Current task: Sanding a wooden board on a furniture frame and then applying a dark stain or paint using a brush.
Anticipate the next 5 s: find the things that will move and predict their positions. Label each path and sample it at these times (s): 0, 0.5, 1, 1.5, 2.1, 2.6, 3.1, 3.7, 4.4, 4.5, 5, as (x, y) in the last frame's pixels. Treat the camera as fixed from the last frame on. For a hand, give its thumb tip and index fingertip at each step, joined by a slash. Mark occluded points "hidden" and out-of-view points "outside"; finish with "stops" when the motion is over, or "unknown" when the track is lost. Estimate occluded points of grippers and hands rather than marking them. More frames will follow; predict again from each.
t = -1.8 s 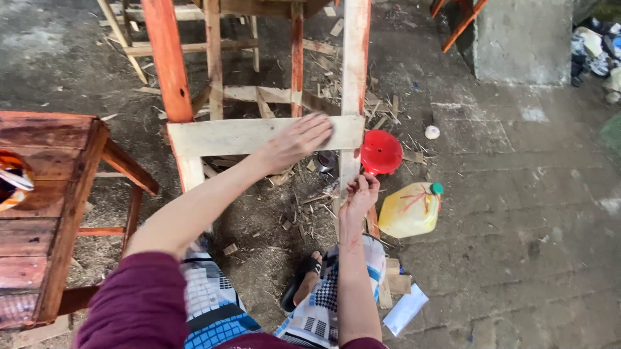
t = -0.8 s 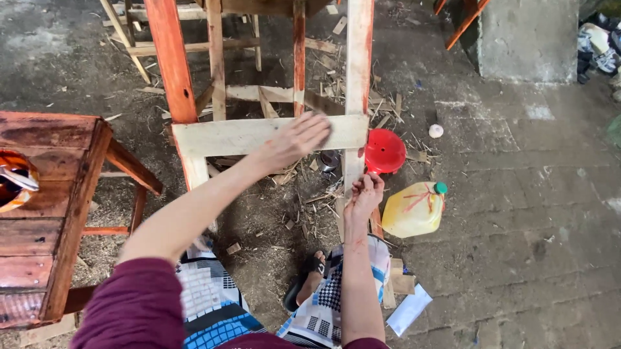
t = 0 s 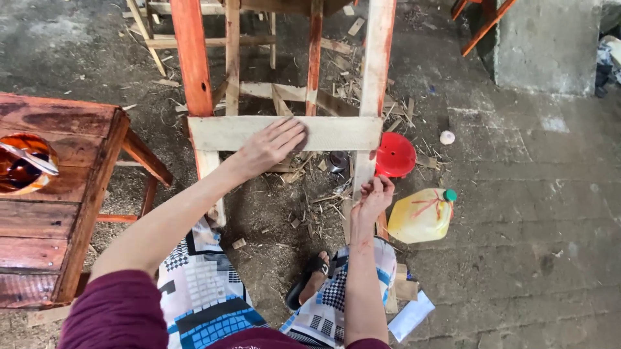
brown sandpaper piece: (300, 137) (302, 146) (353, 144) (311, 148) (301, 150) (363, 145) (295, 145) (295, 135) (339, 129) (318, 138) (383, 128)
left hand: (292, 140)/(301, 135) (295, 149)/(302, 143) (347, 150)/(354, 145) (303, 157)/(312, 151) (293, 164)/(300, 154) (362, 154)/(368, 149) (290, 151)/(297, 146) (290, 143)/(297, 136) (334, 137)/(343, 129) (309, 152)/(321, 140) (378, 141)/(388, 133)

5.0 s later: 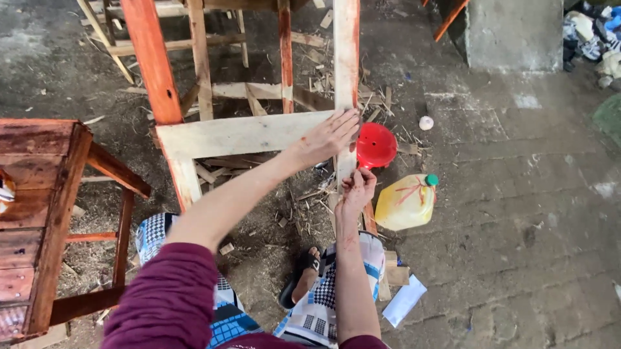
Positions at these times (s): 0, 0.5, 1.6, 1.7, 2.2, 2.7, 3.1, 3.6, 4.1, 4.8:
brown sandpaper piece: (355, 120) (358, 123) (313, 125) (312, 122) (227, 124) (215, 139) (213, 138) (195, 135) (249, 143) (243, 153)
left hand: (351, 134)/(360, 125) (354, 131)/(361, 123) (308, 134)/(318, 127) (305, 131)/(316, 124) (222, 133)/(229, 124) (213, 147)/(222, 135) (214, 140)/(219, 130) (200, 141)/(205, 128) (246, 158)/(255, 146) (237, 166)/(249, 160)

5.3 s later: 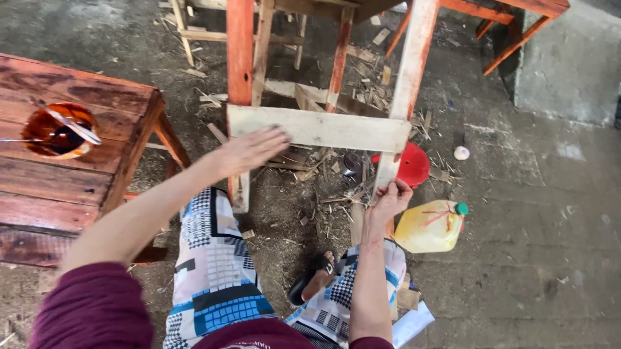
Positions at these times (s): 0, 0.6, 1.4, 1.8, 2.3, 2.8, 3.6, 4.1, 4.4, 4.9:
brown sandpaper piece: (280, 136) (300, 136) (325, 119) (322, 114) (355, 119) (344, 121) (363, 139) (353, 143) (388, 146) (332, 141)
left hand: (265, 156)/(283, 145) (286, 154)/(303, 150) (327, 133)/(326, 127) (314, 118)/(330, 113) (341, 122)/(356, 123) (332, 125)/(343, 123) (347, 153)/(364, 148) (337, 157)/(350, 155) (377, 159)/(389, 157) (318, 157)/(332, 152)

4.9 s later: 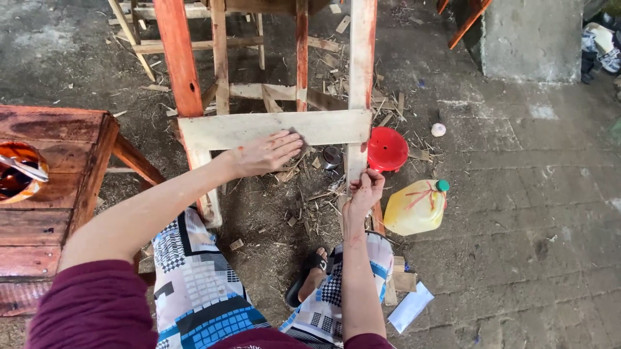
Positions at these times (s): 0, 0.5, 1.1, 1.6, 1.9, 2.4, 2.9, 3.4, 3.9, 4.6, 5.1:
brown sandpaper piece: (295, 140) (327, 137) (355, 135) (327, 126) (295, 122) (230, 114) (257, 117) (218, 130) (236, 131) (205, 150) (280, 142)
left hand: (283, 157)/(296, 151) (319, 156)/(330, 149) (340, 149)/(356, 145) (318, 139)/(332, 131) (289, 134)/(301, 124) (228, 130)/(237, 115) (258, 131)/(266, 117) (228, 140)/(232, 125) (243, 138)/(249, 124) (213, 166)/(215, 154) (281, 157)/(290, 150)

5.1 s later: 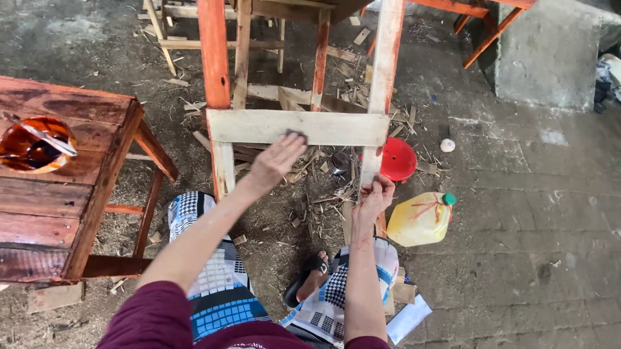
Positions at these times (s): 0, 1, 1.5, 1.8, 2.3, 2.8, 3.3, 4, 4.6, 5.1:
brown sandpaper piece: (296, 138) (317, 137) (303, 119) (312, 119) (331, 137) (355, 132) (373, 139) (331, 129) (307, 109) (238, 119)
left hand: (295, 153)/(305, 146) (303, 151)/(319, 146) (300, 131)/(309, 124) (313, 130)/(323, 123) (329, 153)/(338, 146) (347, 150)/(360, 142) (369, 156)/(377, 148) (330, 141)/(338, 135) (313, 125)/(318, 117) (238, 130)/(246, 122)

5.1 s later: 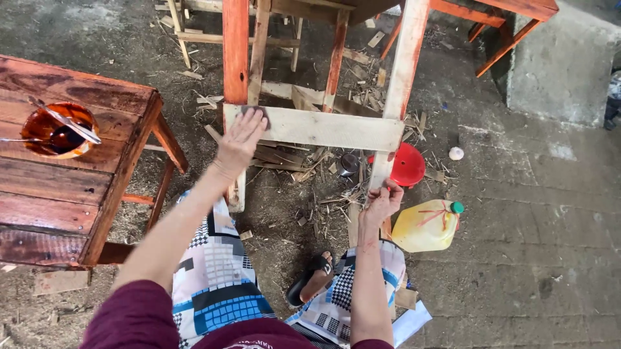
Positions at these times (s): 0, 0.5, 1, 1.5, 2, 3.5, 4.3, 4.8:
brown sandpaper piece: (256, 116) (243, 137) (244, 131) (286, 134) (337, 133) outside stops
orange stain bowl with brush and stirrer: (60, 130) (60, 130) (60, 130) (60, 130) (60, 130) (60, 130) (69, 135) (163, 151)
left hand: (255, 127)/(264, 120) (242, 151)/(251, 142) (244, 146)/(252, 134) (286, 147)/(295, 139) (343, 146)/(352, 140) (35, 168)/outside (68, 153)/(44, 137) (154, 161)/(141, 135)
right hand: (380, 189)/(388, 184) (379, 190)/(386, 184) (380, 188)/(387, 184) (380, 188)/(385, 183) (376, 190)/(384, 185) (354, 187)/(351, 184) (350, 190)/(347, 186) (314, 189)/(317, 183)

